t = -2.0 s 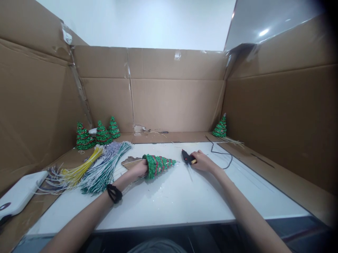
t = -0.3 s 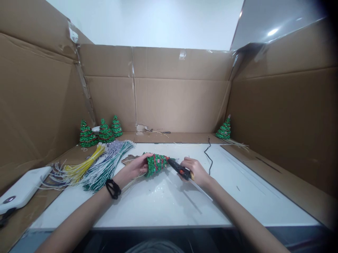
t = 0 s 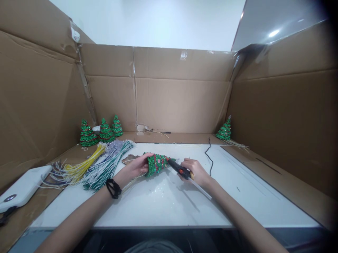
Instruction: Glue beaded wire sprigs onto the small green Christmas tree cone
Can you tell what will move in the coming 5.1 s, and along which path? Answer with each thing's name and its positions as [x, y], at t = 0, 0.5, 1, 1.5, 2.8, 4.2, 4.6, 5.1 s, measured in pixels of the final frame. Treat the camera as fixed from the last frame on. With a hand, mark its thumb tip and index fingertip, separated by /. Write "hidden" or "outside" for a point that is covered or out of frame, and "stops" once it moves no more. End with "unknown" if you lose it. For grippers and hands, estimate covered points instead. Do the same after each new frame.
black hot glue gun: [179, 169] [179, 169] [188, 161] [193, 166] stops
wooden-handled awl: [192, 175] [191, 175] [198, 166] [189, 156] [170, 161] [170, 163] stops
left hand: [155, 154]/[153, 159] [155, 154]/[152, 159] [155, 154]/[152, 159] [155, 156]/[153, 161] [152, 165]/[154, 162] [150, 164]/[152, 164] [153, 164]/[154, 167] [153, 163]/[154, 165]
right hand: [182, 175]/[185, 175] [182, 175]/[185, 175] [187, 166]/[191, 167] [183, 158]/[182, 156] [167, 156]/[169, 162] [162, 159]/[158, 160] [160, 163]/[158, 167] [159, 167]/[157, 165]

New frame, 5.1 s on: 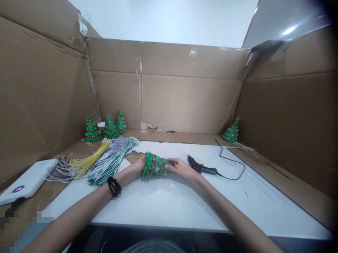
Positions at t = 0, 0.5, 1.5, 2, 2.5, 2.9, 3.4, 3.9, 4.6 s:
wooden-handled awl: [175, 165] [175, 166] [174, 167] [175, 166] [182, 156] [194, 153] [189, 156] [190, 157] [185, 158]
right hand: [165, 166]/[162, 164] [165, 165]/[161, 165] [165, 164]/[163, 162] [166, 162]/[162, 162] [175, 151]/[172, 155] [187, 145]/[186, 155] [179, 149]/[179, 156] [182, 148]/[183, 158] [176, 152]/[174, 157]

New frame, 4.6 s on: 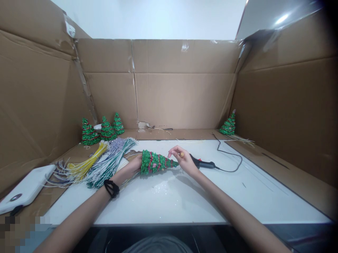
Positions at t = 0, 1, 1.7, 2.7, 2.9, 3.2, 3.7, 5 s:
wooden-handled awl: [182, 155] [187, 151] [185, 163] [189, 164] [190, 163] [191, 163] [190, 166] [190, 168]
left hand: [154, 158]/[156, 161] [152, 161]/[152, 160] [146, 148]/[148, 161] [148, 153]/[151, 157] [149, 153]/[153, 158] [151, 155]/[152, 156] [152, 157]/[155, 157] [150, 158]/[151, 157]
right hand: [172, 150]/[171, 155] [181, 144]/[179, 150] [173, 153]/[173, 163] [174, 154]/[178, 168] [176, 153]/[178, 167] [176, 153]/[178, 167] [175, 154]/[177, 168] [175, 156]/[176, 169]

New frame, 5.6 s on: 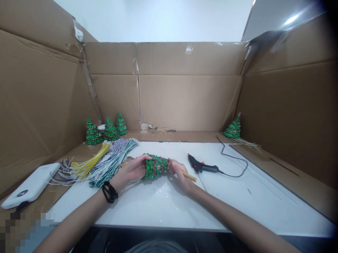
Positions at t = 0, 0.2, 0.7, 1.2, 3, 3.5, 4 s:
wooden-handled awl: [189, 176] [188, 176] [186, 178] [185, 179] [181, 178] [187, 141] [182, 134]
right hand: [174, 162]/[176, 174] [174, 163]/[175, 174] [172, 163]/[171, 175] [170, 164]/[170, 175] [167, 165]/[167, 175] [189, 143]/[185, 144] [185, 136]/[183, 136]

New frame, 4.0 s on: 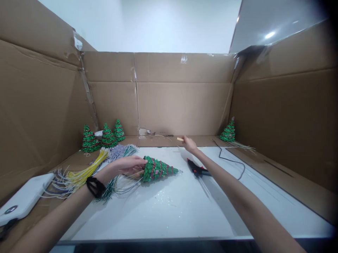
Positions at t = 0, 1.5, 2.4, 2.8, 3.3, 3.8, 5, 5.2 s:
wooden-handled awl: [180, 139] [181, 158] [180, 160] [178, 163] [177, 169] [178, 173] [198, 151] [202, 149]
thin white wire strands: hidden [169, 206] [164, 208] [157, 207] [156, 207] [155, 207] [177, 177] [180, 173]
right hand: [183, 141]/[181, 140] [168, 164]/[164, 168] [166, 163]/[167, 169] [166, 164]/[166, 167] [165, 165]/[168, 169] [166, 166]/[168, 170] [182, 147]/[183, 147] [188, 144]/[188, 143]

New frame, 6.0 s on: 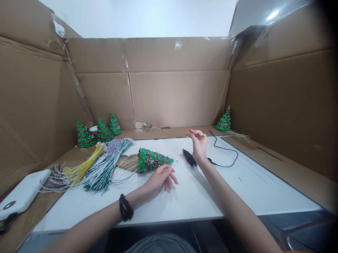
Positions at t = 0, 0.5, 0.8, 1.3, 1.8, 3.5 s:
wooden-handled awl: [202, 137] [210, 141] [200, 145] [176, 162] [178, 156] [157, 151]
thin white wire strands: [180, 151] [192, 149] [184, 157] [170, 170] [160, 169] hidden
left hand: [173, 167]/[172, 172] [174, 171]/[170, 173] [174, 175]/[171, 176] [173, 172]/[171, 175] [156, 175]/[155, 180] unknown
right hand: [189, 132]/[190, 132] [200, 136]/[198, 134] [193, 135]/[189, 137] [170, 166]/[169, 169] [171, 161]/[171, 163] [155, 152]/[153, 154]

